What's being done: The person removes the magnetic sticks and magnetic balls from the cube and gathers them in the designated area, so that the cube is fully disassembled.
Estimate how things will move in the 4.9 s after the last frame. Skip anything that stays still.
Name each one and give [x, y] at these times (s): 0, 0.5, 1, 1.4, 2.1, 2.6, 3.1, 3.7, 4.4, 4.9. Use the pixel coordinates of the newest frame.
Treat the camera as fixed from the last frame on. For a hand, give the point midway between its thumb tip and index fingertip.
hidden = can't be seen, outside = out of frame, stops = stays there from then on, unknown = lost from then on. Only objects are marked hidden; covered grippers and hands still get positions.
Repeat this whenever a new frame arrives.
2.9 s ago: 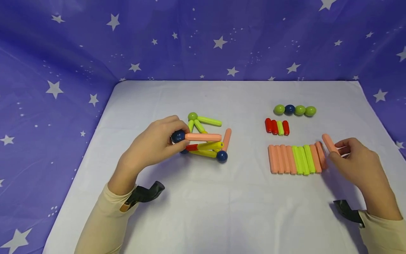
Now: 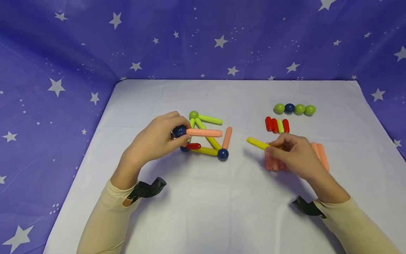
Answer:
long yellow magnetic stick: [259, 144] [337, 149] [331, 162] [322, 155] stops
long pink magnetic stick: [204, 133] [204, 133] [204, 133] [204, 133] [207, 147] [282, 135] [335, 152] [334, 154] [331, 158] [331, 158]
short red magnetic stick: [194, 146] [194, 146] [194, 146] [194, 146] [194, 146] [194, 146] [194, 146] [194, 146] [194, 146] [194, 166]
right hand: [269, 148] [343, 156] [324, 144] [230, 132] [207, 149] [282, 136] [339, 150] [337, 149] [219, 151] [200, 169]

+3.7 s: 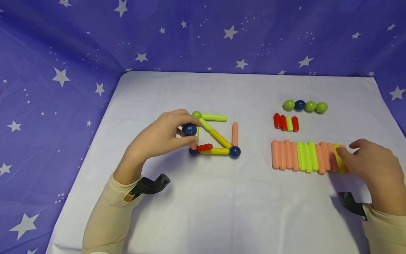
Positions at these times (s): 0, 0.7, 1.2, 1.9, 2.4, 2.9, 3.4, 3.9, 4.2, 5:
short red magnetic stick: [205, 147] [205, 147] [200, 164] [279, 128] [301, 124] stops
dark blue magnetic ball: [190, 129] [189, 130] [188, 129] [189, 130] [189, 130] [188, 130] [187, 130] [190, 131] [190, 133] [294, 112]
left hand: [198, 135] [198, 135] [198, 135] [198, 135] [197, 136] [196, 137] [192, 143] [193, 147] stops
right hand: [349, 150] [224, 147] [205, 165] [279, 129] [303, 125] [303, 124] [296, 116] [207, 132] [185, 137] [288, 110]

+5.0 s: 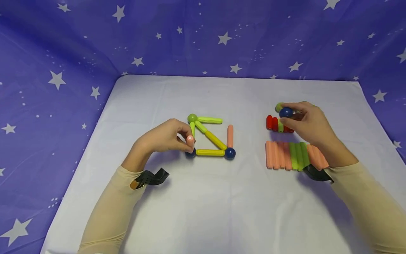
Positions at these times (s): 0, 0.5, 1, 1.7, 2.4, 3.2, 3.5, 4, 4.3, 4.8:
dark blue magnetic ball: [286, 114] [326, 114] [321, 111] stops
long pink magnetic stick: [190, 143] [190, 143] [191, 143] [190, 144] [210, 150] [236, 158] [266, 151] [354, 155] [341, 161] [343, 160]
right hand: [280, 112] [324, 114] [320, 110] [321, 102] [187, 154] [241, 161] [274, 154] [360, 159] [350, 164] [273, 146]

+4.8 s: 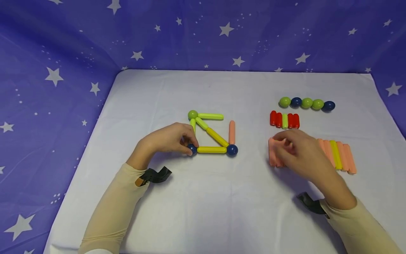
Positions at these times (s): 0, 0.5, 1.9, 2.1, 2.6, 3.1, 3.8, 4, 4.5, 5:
long pink magnetic stick: [232, 133] [228, 140] [226, 158] [227, 158] [270, 150] [385, 147] [357, 150] [353, 144] stops
long lime green magnetic stick: [211, 116] [215, 116] [228, 119] [228, 119] [236, 114] [236, 114] [236, 114] [236, 114] [230, 115] [238, 127]
long yellow magnetic stick: [218, 137] [212, 138] [213, 136] [213, 135] [212, 129] stops
short lime green magnetic stick: [202, 123] [203, 120] [214, 118] [215, 117] [223, 111] stops
green magnetic ball: [193, 115] [198, 110] [216, 106] [218, 103] [229, 100] stops
dark blue magnetic ball: [192, 150] [183, 141] [186, 126] [187, 122] [196, 108] stops
dark blue magnetic ball: [232, 150] [221, 155] [208, 160] [206, 156] [203, 149] [203, 144] stops
long yellow magnetic stick: [212, 150] [202, 148] [191, 134] [190, 130] [194, 128] [200, 125] [200, 126] stops
long lime green magnetic stick: [193, 129] [192, 123] [201, 116] [202, 113] [212, 105] stops
left hand: [193, 152] [189, 144] [210, 164] [208, 159] [206, 153] [206, 148] stops
right hand: [275, 143] [223, 150] [215, 166] [215, 165] [262, 157] [382, 148] [352, 140] [286, 133] [230, 119] [238, 129]

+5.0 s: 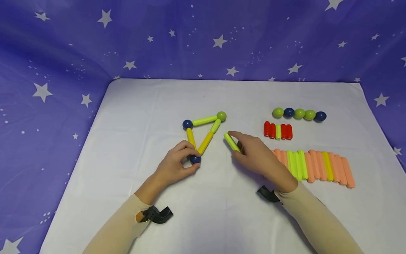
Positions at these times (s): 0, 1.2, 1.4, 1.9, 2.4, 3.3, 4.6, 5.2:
long lime green magnetic stick: [232, 144] [349, 161] [345, 160] [338, 159] [339, 171] stops
long yellow magnetic stick: [206, 143] [206, 143] [206, 143] [206, 143] [206, 143] [209, 153] [314, 157] [347, 166]
right hand: [232, 142] [350, 161] [346, 161] [332, 155] [217, 159] [206, 156] [313, 143] [349, 157]

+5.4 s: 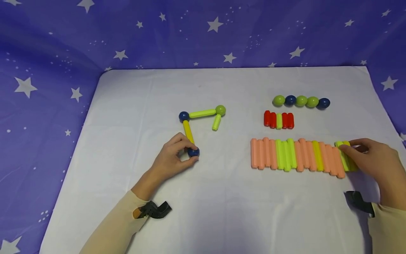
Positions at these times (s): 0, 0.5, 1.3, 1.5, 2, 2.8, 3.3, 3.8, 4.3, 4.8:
short lime green magnetic stick: [217, 122] [217, 122] [212, 126] [211, 125] [214, 129] [251, 129] [306, 120] [295, 122] stops
right hand: [351, 147] [333, 135] [214, 127] [213, 126] [213, 130] [255, 124] [307, 117] [297, 120] [256, 114] [217, 118]

